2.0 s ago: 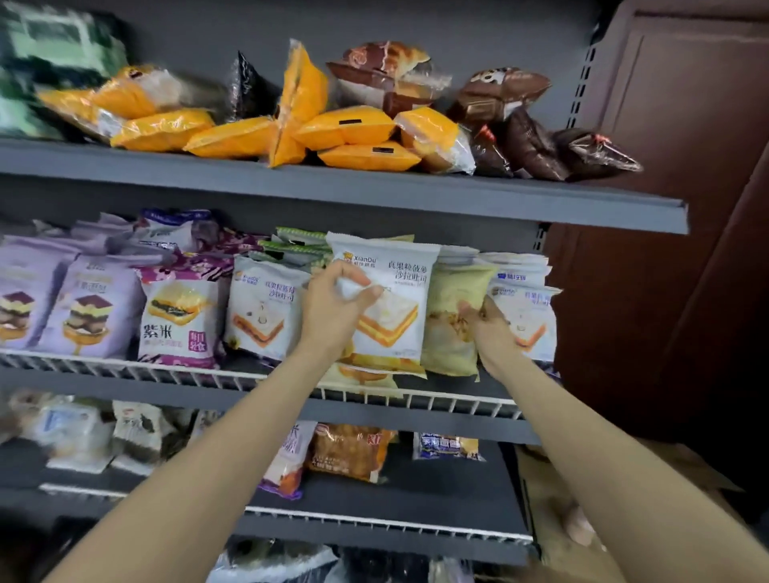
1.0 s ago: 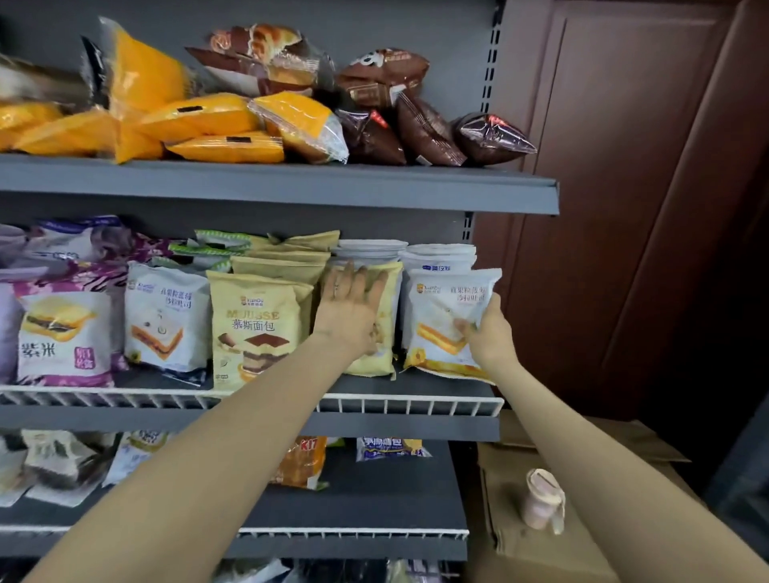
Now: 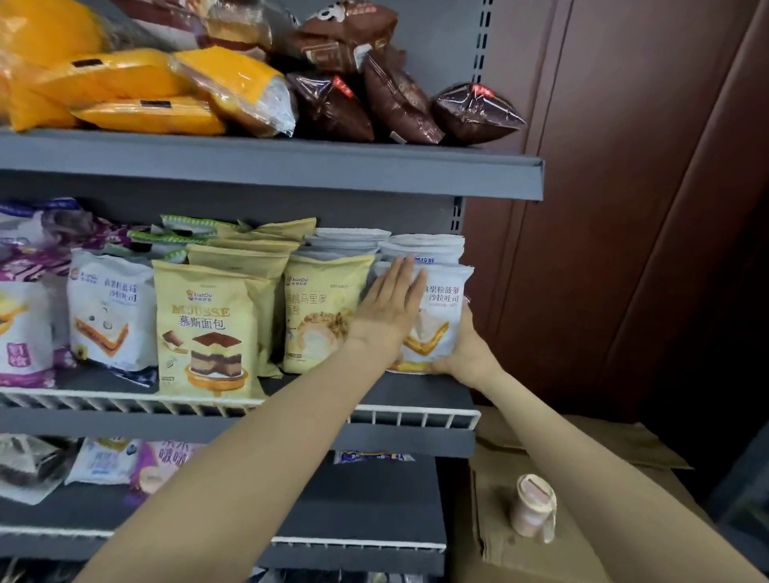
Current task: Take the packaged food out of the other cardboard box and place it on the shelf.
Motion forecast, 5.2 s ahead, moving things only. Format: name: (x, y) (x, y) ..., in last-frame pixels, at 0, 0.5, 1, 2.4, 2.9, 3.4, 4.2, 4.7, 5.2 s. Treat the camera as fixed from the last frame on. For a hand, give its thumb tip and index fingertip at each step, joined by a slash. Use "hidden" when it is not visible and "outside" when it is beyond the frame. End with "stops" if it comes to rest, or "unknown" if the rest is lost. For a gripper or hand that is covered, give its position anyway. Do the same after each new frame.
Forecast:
pale green walnut bread packet: (322, 313) (322, 313) (322, 313) (340, 305) (334, 311) (335, 315) (320, 305) stops
left hand: (394, 332)/(419, 264) (426, 337)/(422, 243) (427, 333)/(429, 236) (334, 297)/(337, 237) (326, 336)/(330, 256) (326, 334)/(329, 249) (203, 373)/(195, 254) (214, 354)/(191, 241) (225, 347)/(224, 262)
right hand: (421, 370)/(457, 299) (428, 335)/(457, 282) (417, 348)/(440, 275) (348, 348)/(368, 261) (359, 231)/(357, 222) (348, 235)/(356, 249) (262, 296)/(243, 250) (284, 272)/(266, 230) (281, 235)/(280, 240)

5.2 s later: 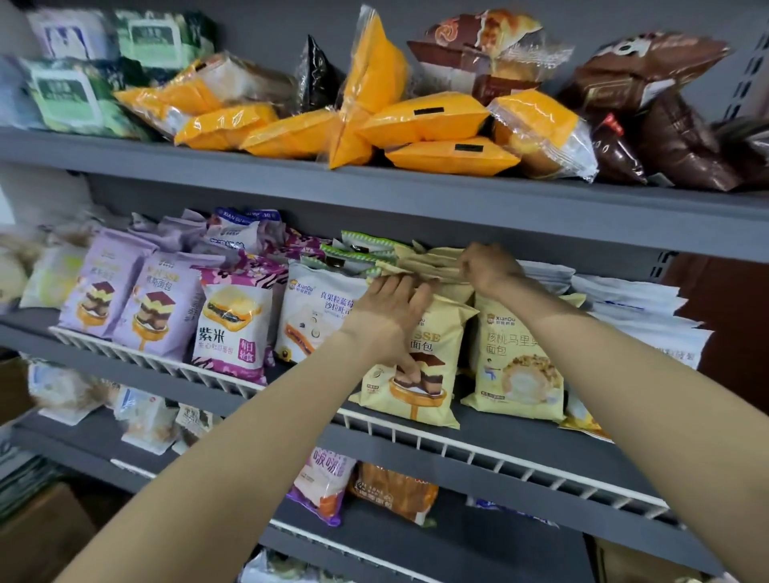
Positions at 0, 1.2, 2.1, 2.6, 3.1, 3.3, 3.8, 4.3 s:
white and blue toast packet: (317, 315) (317, 315) (345, 326) (328, 324) (325, 319) (319, 317) stops
left hand: (419, 375)/(423, 289) (424, 368)/(430, 272) (342, 336)/(328, 262) (319, 281)/(322, 259) (316, 243)/(310, 257) (318, 238)/(321, 242) (222, 295)/(222, 239) (237, 327)/(226, 297)
right hand: (469, 265)/(462, 268) (438, 274)/(440, 289) (351, 318)/(361, 283) (350, 323)/(361, 269) (320, 314)/(345, 290) (321, 314)/(342, 289) (257, 294)/(272, 243) (236, 337)/(254, 266)

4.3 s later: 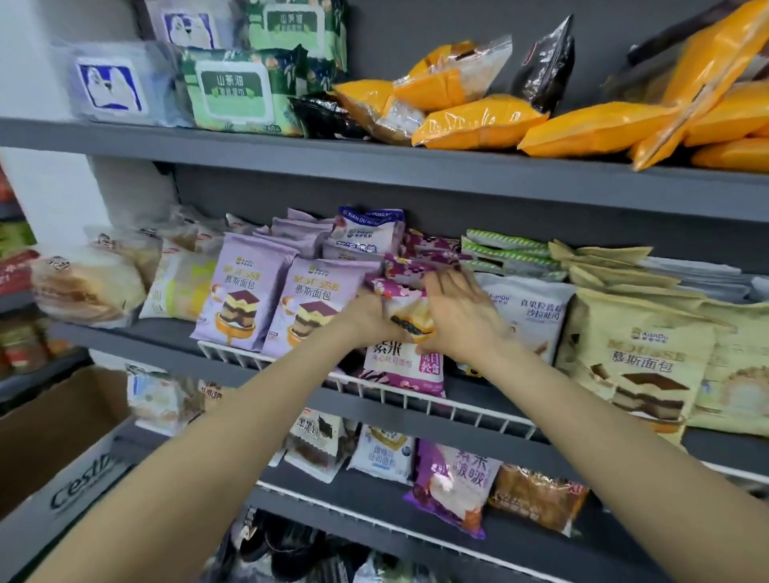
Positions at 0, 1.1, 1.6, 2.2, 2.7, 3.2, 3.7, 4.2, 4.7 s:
purple floral rice toast packet: (406, 337) (413, 329) (418, 333) (420, 327) (420, 327) (414, 324) stops
left hand: (412, 338)/(381, 305) (406, 334)/(384, 274) (418, 276)/(418, 279) (462, 259)/(460, 270) (389, 265)/(397, 264) (377, 242)/(405, 235) (365, 270)/(378, 227) (300, 334)/(320, 252) (311, 303)/(325, 222)
right hand: (415, 349)/(425, 273) (415, 334)/(440, 268) (419, 343)/(450, 318) (417, 349)/(448, 329) (425, 347)/(455, 324) (407, 300)/(465, 232) (381, 264)/(387, 220) (327, 326)/(339, 253) (351, 339)/(362, 263)

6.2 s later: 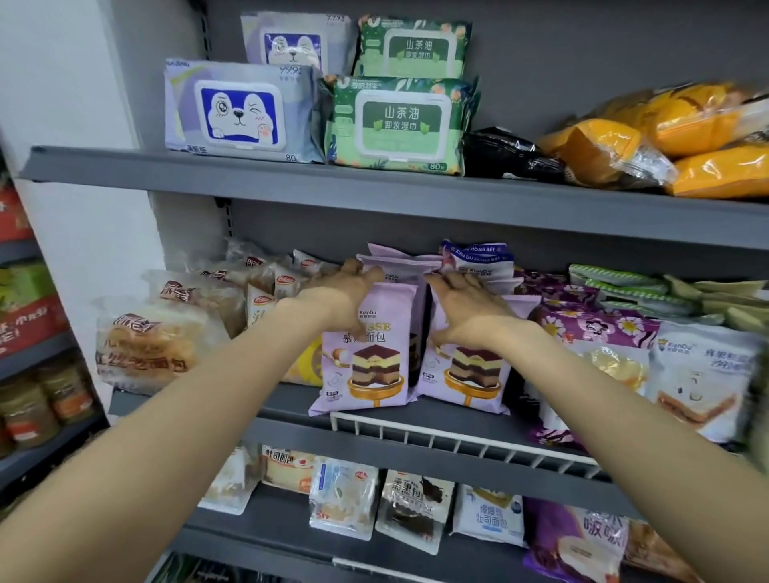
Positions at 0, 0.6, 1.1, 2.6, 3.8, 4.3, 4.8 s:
lilac mousse bread packet: (368, 349) (372, 354) (380, 341) (381, 332) (375, 330) stops
pineapple bread packet: (294, 349) (294, 349) (294, 349) (297, 325) (298, 323) (299, 329) (299, 329)
clear bag of bread rolls: (156, 346) (156, 346) (156, 346) (156, 346) (156, 346) (173, 350) (182, 356)
left hand: (363, 340)/(380, 275) (361, 353)/(390, 282) (369, 333)/(399, 280) (301, 349)/(322, 298) (255, 321)/(263, 268) (142, 368)/(165, 295) (168, 268)/(179, 263)
right hand: (426, 336)/(425, 271) (397, 294)/(409, 296) (404, 274)/(417, 279) (374, 367)/(367, 278) (283, 345)/(297, 278) (199, 291)/(213, 290) (240, 251)/(248, 264)

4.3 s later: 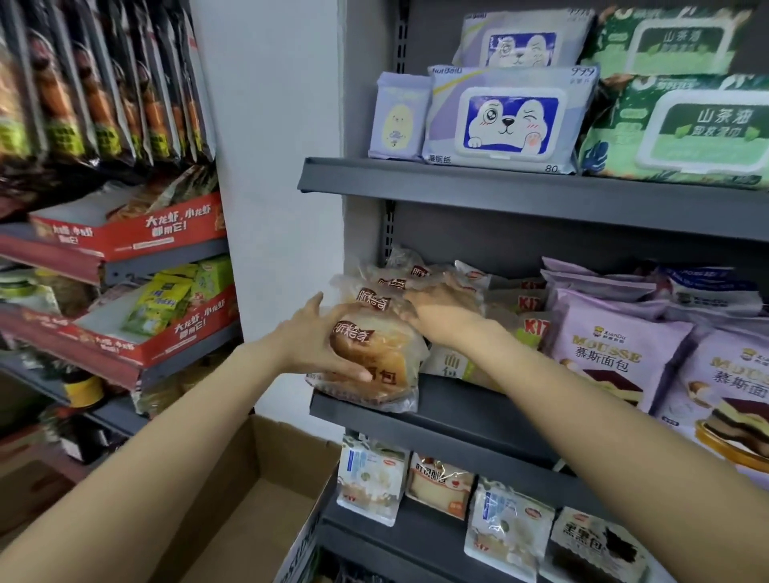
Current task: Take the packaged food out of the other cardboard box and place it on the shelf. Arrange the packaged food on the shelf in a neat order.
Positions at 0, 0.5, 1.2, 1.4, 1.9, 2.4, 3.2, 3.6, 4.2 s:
clear bag of bread rolls: (370, 358) (375, 364) (375, 364) (375, 364) (366, 352) (363, 352) (343, 393) hidden hidden
left hand: (374, 380)/(364, 302) (378, 277)/(376, 271) (397, 290)/(404, 282) (393, 286)/(401, 286) (352, 372)/(355, 287) (333, 355)/(324, 295) outside outside unknown
right hand: (401, 302)/(403, 300) (433, 262)/(433, 275) (384, 267)/(386, 274) (390, 264)/(386, 262) (358, 348)/(368, 296) (370, 363)/(361, 300) outside outside unknown

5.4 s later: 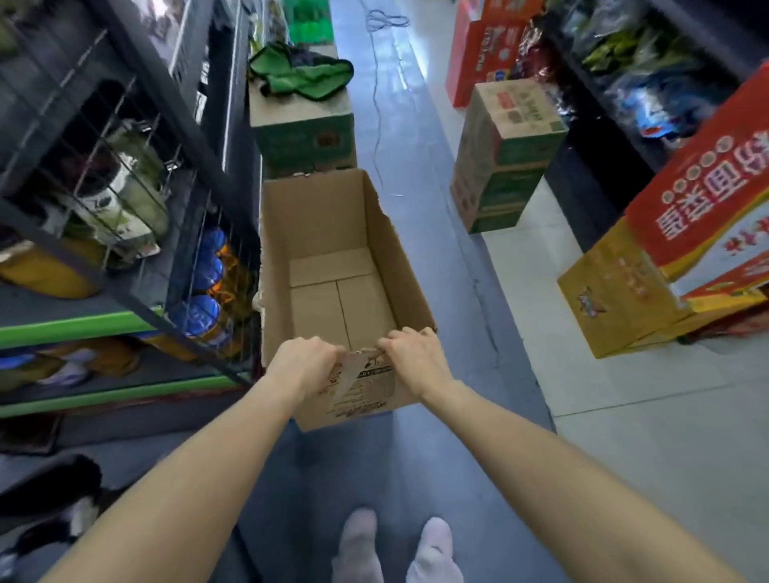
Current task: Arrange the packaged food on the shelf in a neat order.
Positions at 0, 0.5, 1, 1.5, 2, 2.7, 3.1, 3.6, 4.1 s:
brown cardboard box: (339, 298) (311, 285) (315, 287) (415, 447) hidden hidden hidden hidden hidden
left hand: (325, 362)/(345, 350) (298, 379)/(309, 374) (353, 367)/(357, 367) outside unknown
right hand: (381, 344)/(379, 349) (370, 368)/(356, 369) (387, 371)/(385, 363) outside unknown

